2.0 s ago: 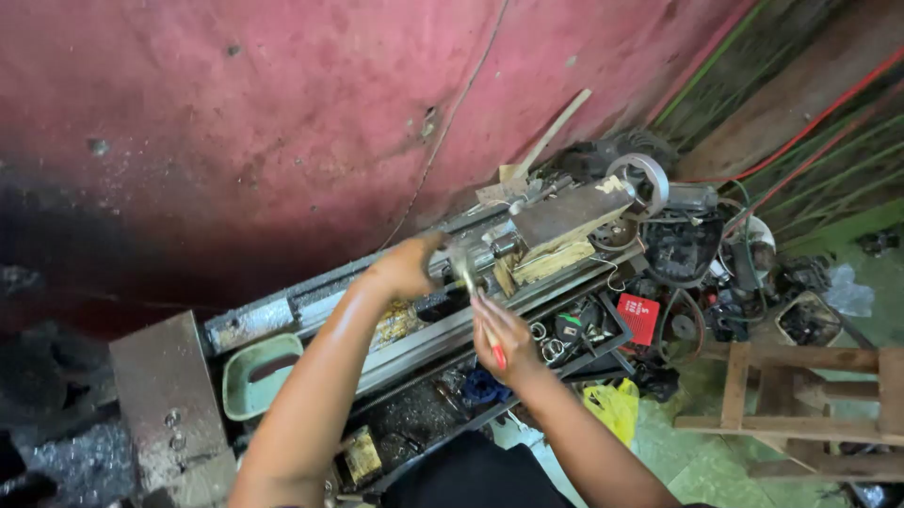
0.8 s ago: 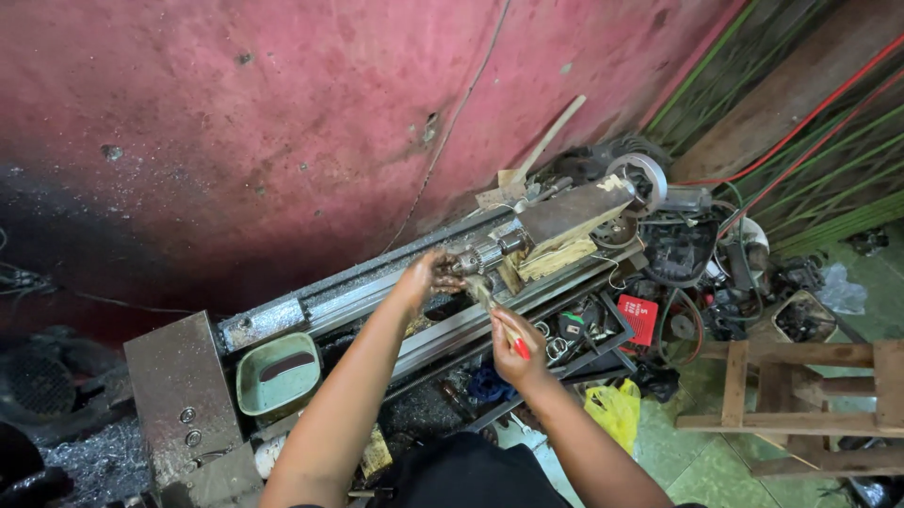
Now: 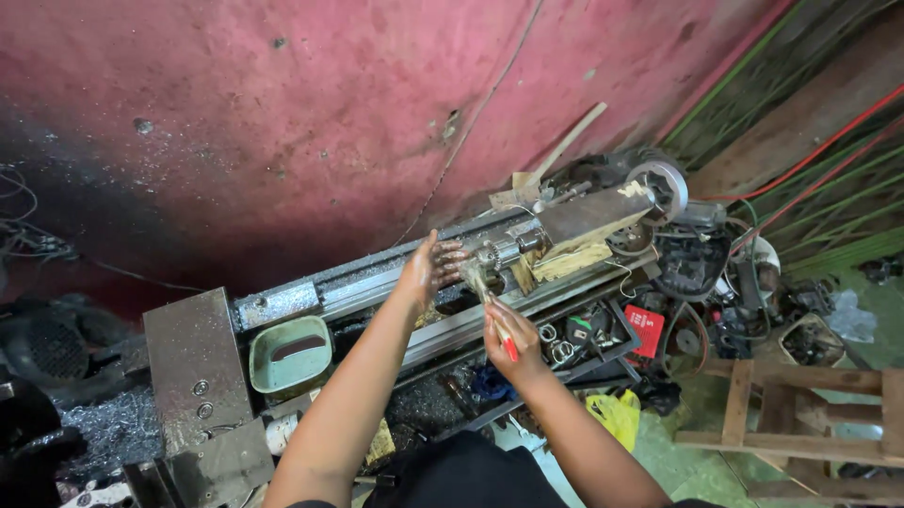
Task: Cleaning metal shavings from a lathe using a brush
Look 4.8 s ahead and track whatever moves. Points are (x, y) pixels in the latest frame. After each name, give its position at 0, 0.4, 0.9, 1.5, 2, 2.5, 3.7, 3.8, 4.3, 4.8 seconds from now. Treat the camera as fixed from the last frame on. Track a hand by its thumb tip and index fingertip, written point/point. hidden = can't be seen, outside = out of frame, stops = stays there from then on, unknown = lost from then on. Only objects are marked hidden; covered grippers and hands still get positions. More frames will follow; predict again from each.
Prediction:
paintbrush with red-tipped wooden handle: (492, 309) (500, 285) (510, 325) (528, 319) (526, 318) (512, 317) (549, 287) (557, 284) (545, 316) (546, 266)
metal drill chuck: (494, 255) (494, 255) (494, 255) (500, 251) (498, 253) (499, 254) (500, 250) (502, 251) (510, 244) (504, 242)
left hand: (435, 227)/(463, 244) (425, 240)/(461, 249) (436, 232)/(478, 261) (484, 300)/(496, 271) (484, 278)/(474, 257) (493, 277)/(484, 278) (505, 209)/(505, 224) (506, 231)/(506, 233) (499, 249)/(494, 241) (495, 263)/(486, 258)
right hand: (487, 320)/(483, 311) (491, 286)/(489, 278) (505, 329)/(504, 321) (533, 318)/(529, 312) (531, 312)/(526, 308) (525, 312)/(519, 309) (543, 301)/(539, 284) (552, 297)/(553, 283) (548, 324)/(546, 314) (540, 272)/(538, 262)

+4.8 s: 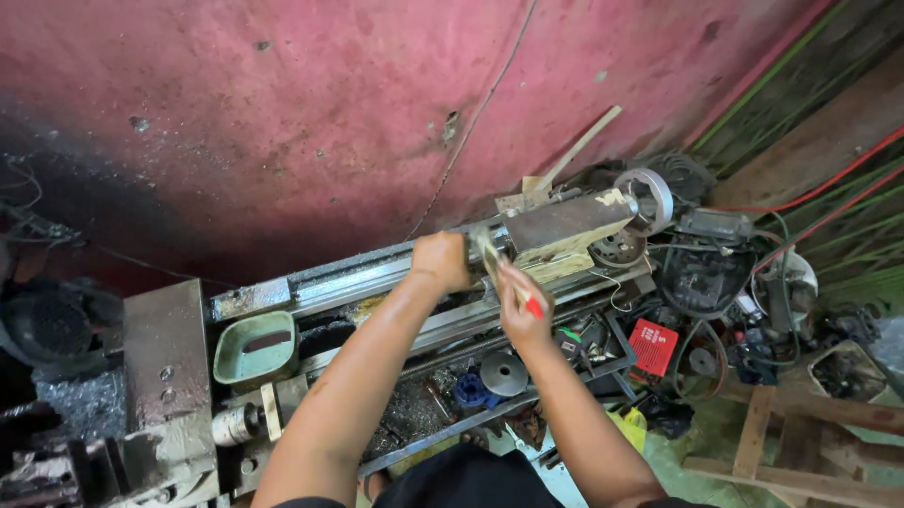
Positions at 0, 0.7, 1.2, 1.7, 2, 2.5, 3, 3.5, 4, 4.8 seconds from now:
paintbrush with red-tipped wooden handle: (507, 274) (504, 301) (507, 302) (509, 291) (503, 283) (449, 322) (472, 297) (493, 300) (508, 304) (510, 301)
left hand: (463, 268)/(456, 263) (487, 274)/(467, 262) (462, 260)/(462, 250) (482, 281)/(465, 272) (477, 249)/(472, 253) (432, 199)/(464, 231) (442, 242)/(454, 227) (468, 291)/(465, 237) (465, 281)/(464, 243) (461, 280)/(468, 238)
right hand: (501, 280)/(498, 269) (498, 318)/(495, 310) (504, 311)/(499, 305) (509, 299)/(505, 294) (500, 294)/(496, 290) (447, 339)/(440, 333) (472, 317)/(461, 306) (495, 326)/(482, 308) (517, 328)/(496, 315) (522, 329)/(502, 320)

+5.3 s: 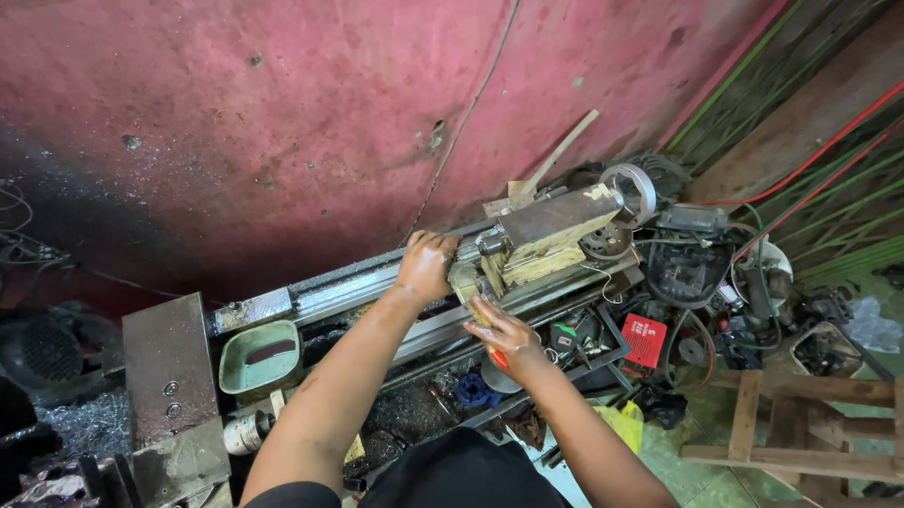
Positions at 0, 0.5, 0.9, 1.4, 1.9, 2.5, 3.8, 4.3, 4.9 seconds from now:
paintbrush with red-tipped wooden handle: (480, 316) (499, 303) (497, 301) (485, 315) (504, 303) (503, 297) (490, 299) stops
left hand: (452, 272)/(459, 240) (461, 280)/(458, 244) (461, 279)/(454, 254) (455, 256)/(456, 244) (455, 266)/(455, 242) (465, 281)/(454, 253) (461, 275)/(456, 245) (465, 280)/(455, 252) (469, 278)/(456, 261)
right hand: (485, 336)/(465, 330) (508, 326)/(488, 318) (506, 325)/(484, 316) (488, 334)/(469, 329) (509, 326)/(491, 317) (508, 318)/(490, 307) (501, 335)/(478, 319) (505, 328)/(484, 314) (498, 328)/(476, 312)

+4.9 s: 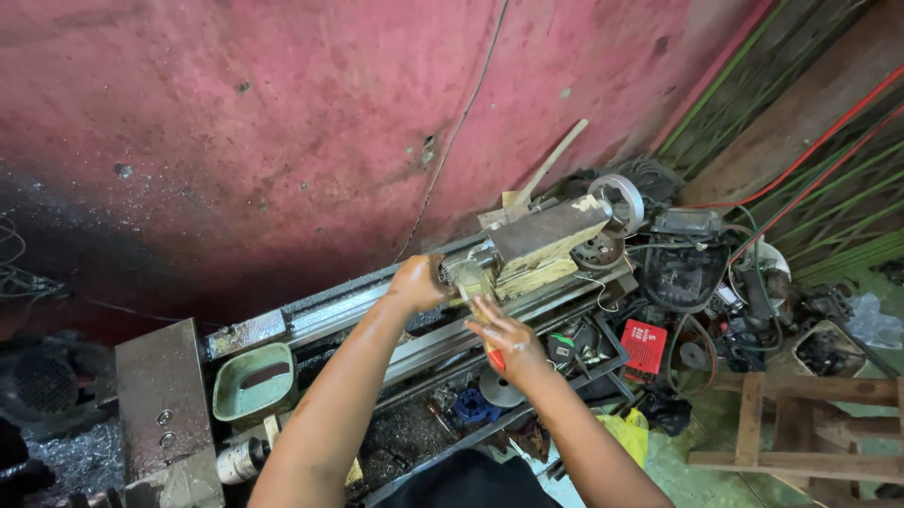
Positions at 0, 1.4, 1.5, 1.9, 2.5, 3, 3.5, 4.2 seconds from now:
paintbrush with red-tipped wooden handle: (482, 315) (504, 297) (515, 289) (510, 280) (490, 286) (481, 313) stops
left hand: (461, 294)/(448, 277) (455, 295)/(448, 258) (453, 297)/(448, 259) (455, 297)/(448, 260) (455, 296)/(444, 267) (452, 297)/(447, 262) (450, 295)/(447, 271) (442, 284)/(449, 255)
right hand: (492, 344)/(469, 328) (495, 317)/(488, 301) (514, 306)/(509, 290) (514, 289)/(510, 282) (479, 290)/(484, 284) (470, 322)/(481, 323) (464, 327)/(471, 328) (471, 322)/(475, 325)

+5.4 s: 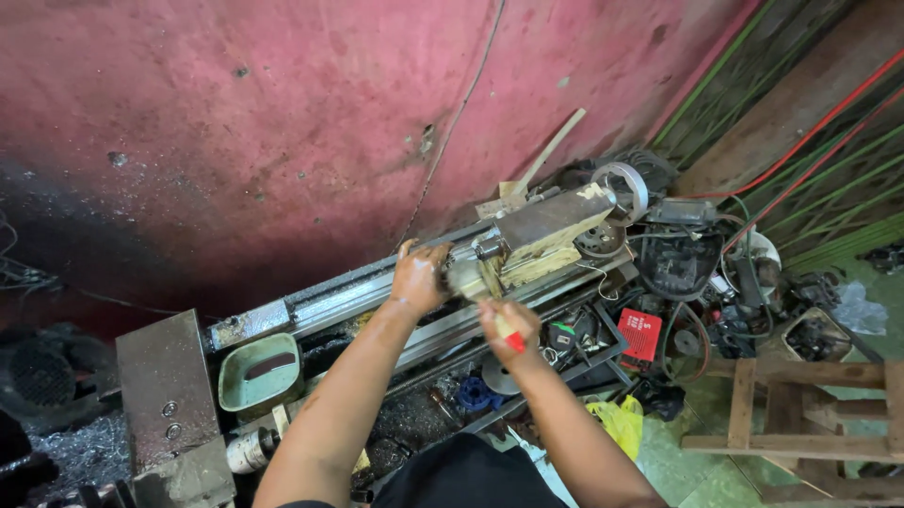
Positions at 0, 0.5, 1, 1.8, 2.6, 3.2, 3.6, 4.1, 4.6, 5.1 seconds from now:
paintbrush with red-tipped wooden handle: (490, 306) (473, 313) (471, 316) (495, 305) (481, 301) (492, 296) (484, 301) stops
right hand: (482, 308)/(487, 311) (462, 320)/(467, 322) (461, 324)/(466, 327) (482, 311)/(487, 312) (468, 319)/(476, 297) (481, 307)/(478, 282) (475, 316)/(470, 298) stops

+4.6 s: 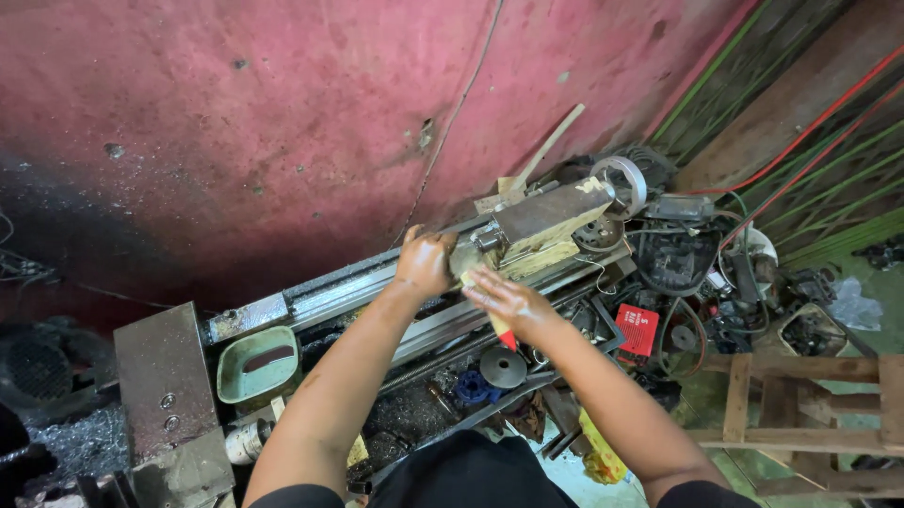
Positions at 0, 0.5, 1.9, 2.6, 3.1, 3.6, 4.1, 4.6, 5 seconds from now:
paintbrush with red-tipped wooden handle: (486, 296) (483, 295) (499, 300) (507, 279) (499, 294) (504, 301) (479, 306) (483, 301) (487, 283)
left hand: (456, 277)/(453, 244) (463, 273)/(455, 254) (463, 270)/(450, 249) (466, 280)/(450, 255) (449, 255)/(451, 239) (455, 262)/(448, 242) (447, 268)/(445, 252) (458, 280)/(450, 252) (432, 283)/(428, 277)
right hand: (483, 308)/(467, 297) (479, 309)/(465, 296) (495, 306)/(486, 298) (503, 288)/(495, 265) (491, 300)/(483, 289) (488, 295)/(490, 280) (467, 302)/(465, 288) (471, 298)/(467, 285) (474, 279)/(474, 264)

